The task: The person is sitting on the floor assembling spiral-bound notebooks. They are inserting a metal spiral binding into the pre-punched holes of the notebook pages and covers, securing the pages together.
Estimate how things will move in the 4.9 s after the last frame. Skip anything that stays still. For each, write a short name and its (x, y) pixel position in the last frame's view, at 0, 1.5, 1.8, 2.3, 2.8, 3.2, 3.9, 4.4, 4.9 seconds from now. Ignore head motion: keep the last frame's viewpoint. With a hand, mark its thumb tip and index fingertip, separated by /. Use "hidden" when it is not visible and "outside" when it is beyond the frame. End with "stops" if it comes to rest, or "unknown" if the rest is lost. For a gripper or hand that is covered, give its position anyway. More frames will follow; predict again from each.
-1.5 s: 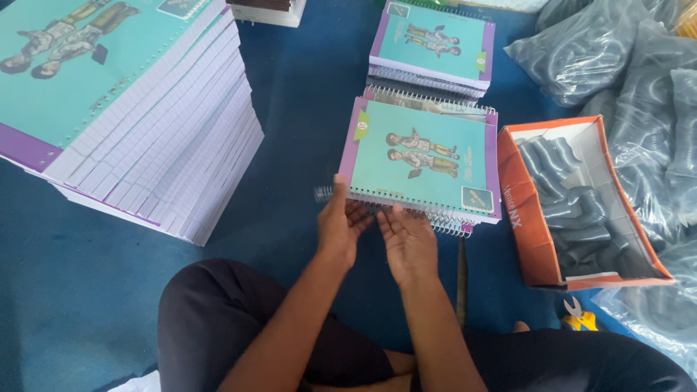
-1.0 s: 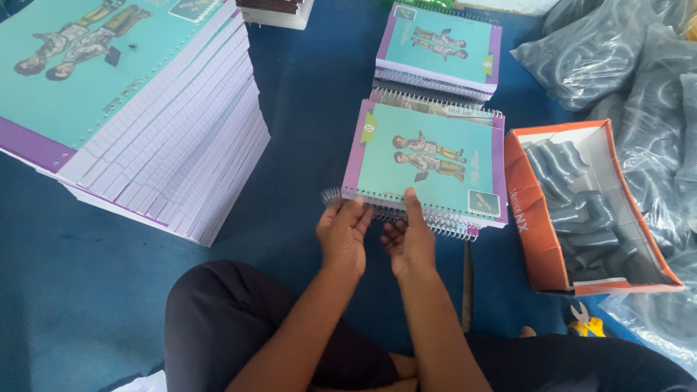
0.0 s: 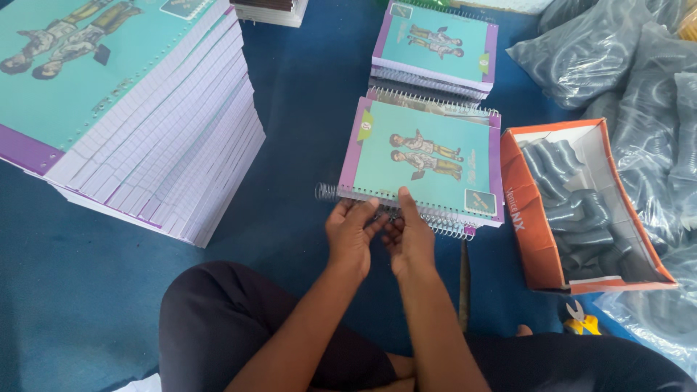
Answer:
left hand: (372, 202)/(364, 192) (343, 190)/(350, 187) (342, 194)/(344, 187) (341, 194)/(342, 194) (347, 188)/(346, 192) (345, 194)/(347, 195) (352, 199)/(348, 195) (350, 181)/(354, 202) (354, 197)/(343, 193)
right hand: (405, 193)/(398, 207) (463, 215)/(446, 213) (465, 214)/(452, 213) (465, 211)/(451, 212) (463, 204)/(446, 212) (464, 195)/(444, 216) (465, 198)/(433, 213) (407, 211)/(415, 197) (413, 195)/(405, 207)

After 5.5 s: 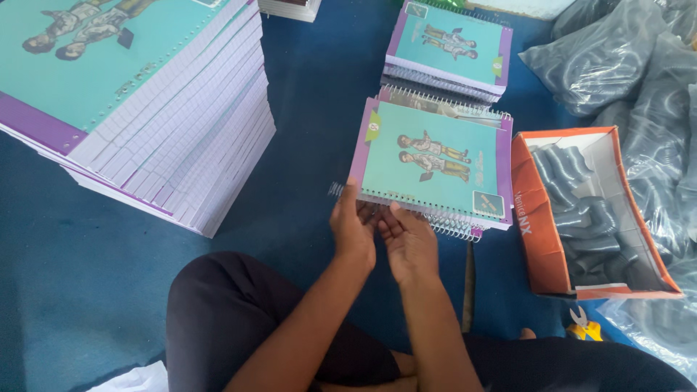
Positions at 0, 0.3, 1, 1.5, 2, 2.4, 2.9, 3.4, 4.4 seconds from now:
metal spiral coil: (383, 204) (386, 204) (385, 203) (386, 203) (391, 204) (393, 206) (391, 205) (394, 206) (400, 205)
left hand: (351, 188)/(361, 188) (366, 203)/(354, 188) (363, 187)/(369, 196) (356, 186)/(357, 197) (383, 202)/(372, 187) (389, 194)/(383, 199) (407, 209)/(396, 201) (379, 195)/(385, 198) (350, 193)/(352, 188)
right hand: (397, 205)/(402, 198) (404, 201)/(403, 202) (401, 203)/(405, 201) (419, 208)/(411, 204) (426, 201)/(421, 208) (432, 207)/(429, 200) (434, 199)/(423, 208) (444, 205)/(433, 215) (479, 212)/(458, 211)

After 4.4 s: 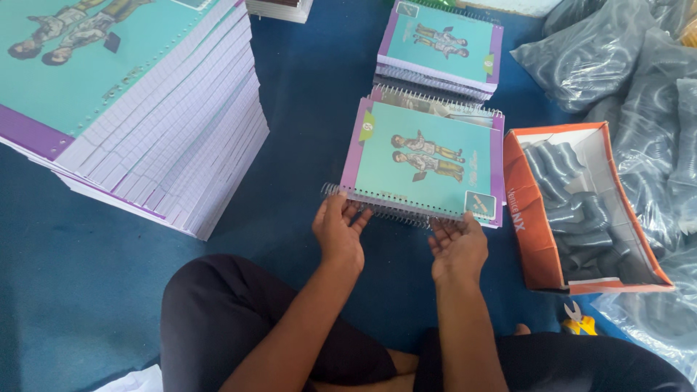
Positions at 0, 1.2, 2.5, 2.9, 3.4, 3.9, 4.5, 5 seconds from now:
left hand: (342, 194)/(345, 189) (330, 177)/(350, 196) (341, 185)/(347, 195) (369, 198)/(365, 190) (380, 191)/(373, 203) (348, 195)/(347, 190) (351, 189)/(343, 193) (356, 190)/(336, 193)
right hand: (470, 212)/(451, 211) (471, 216)/(453, 210) (468, 211)/(452, 210) (472, 205)/(446, 218) (445, 212)/(439, 201) (449, 199)/(433, 216) (433, 208)/(432, 210) (448, 208)/(437, 205)

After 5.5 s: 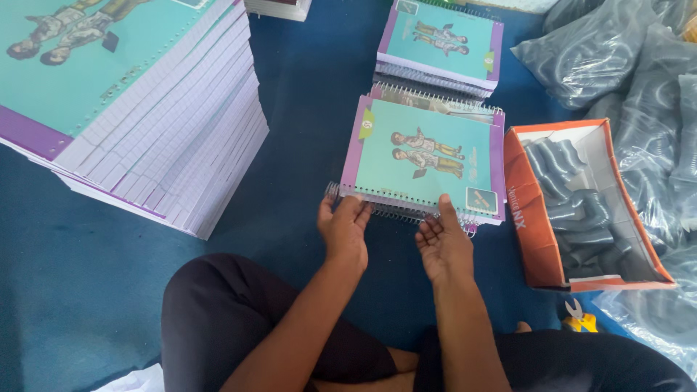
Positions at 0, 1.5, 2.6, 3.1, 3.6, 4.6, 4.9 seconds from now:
left hand: (356, 195)/(341, 189) (347, 185)/(357, 191) (345, 184)/(355, 191) (346, 195)/(348, 187) (353, 184)/(352, 193) (375, 186)/(368, 195) (348, 191)/(351, 187)
right hand: (444, 199)/(435, 211) (478, 218)/(456, 216) (481, 209)/(457, 217) (482, 197)/(454, 219) (445, 213)/(447, 202) (444, 208)/(444, 204) (454, 197)/(444, 211)

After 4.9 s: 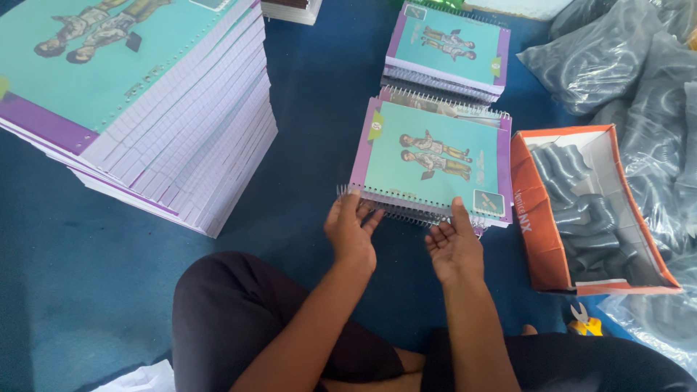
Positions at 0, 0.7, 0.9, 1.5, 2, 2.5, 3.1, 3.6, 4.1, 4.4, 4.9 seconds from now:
left hand: (354, 191)/(357, 188) (357, 180)/(359, 191) (353, 186)/(356, 190) (358, 181)/(349, 181) (355, 176)/(354, 189) (362, 194)/(348, 194) (364, 190)/(355, 192) (353, 189)/(347, 182) (353, 186)/(342, 189) (352, 190)/(342, 186) (353, 194)/(335, 185)
right hand: (459, 199)/(448, 213) (463, 209)/(458, 208) (471, 205)/(462, 205) (466, 208)/(459, 207) (459, 220)/(461, 211) (471, 205)/(458, 214) (485, 220)/(468, 213) (488, 209)/(461, 220) (486, 202)/(463, 217) (487, 216)/(467, 210) (473, 212)/(464, 218)

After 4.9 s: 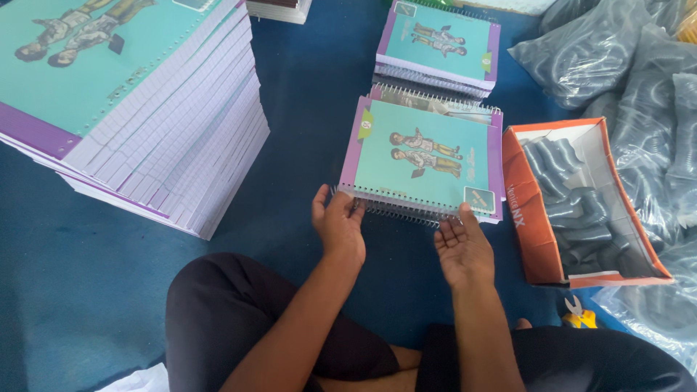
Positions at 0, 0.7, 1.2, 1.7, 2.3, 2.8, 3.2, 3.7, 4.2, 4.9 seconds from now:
left hand: (346, 192)/(328, 184) (349, 195)/(332, 184) (348, 182)/(342, 188) (355, 184)/(342, 189) (345, 190)/(338, 184) (351, 189)/(340, 186) (345, 182)/(345, 187) (356, 186)/(344, 191) (347, 195)/(323, 191) (342, 195)/(324, 189)
right hand: (466, 207)/(458, 213) (463, 208)/(454, 215) (464, 209)/(457, 210) (479, 210)/(461, 213) (485, 211)/(463, 215) (488, 203)/(462, 218) (488, 206)/(465, 218) (472, 213)/(461, 202) (471, 197)/(456, 216) (464, 206)/(451, 213)

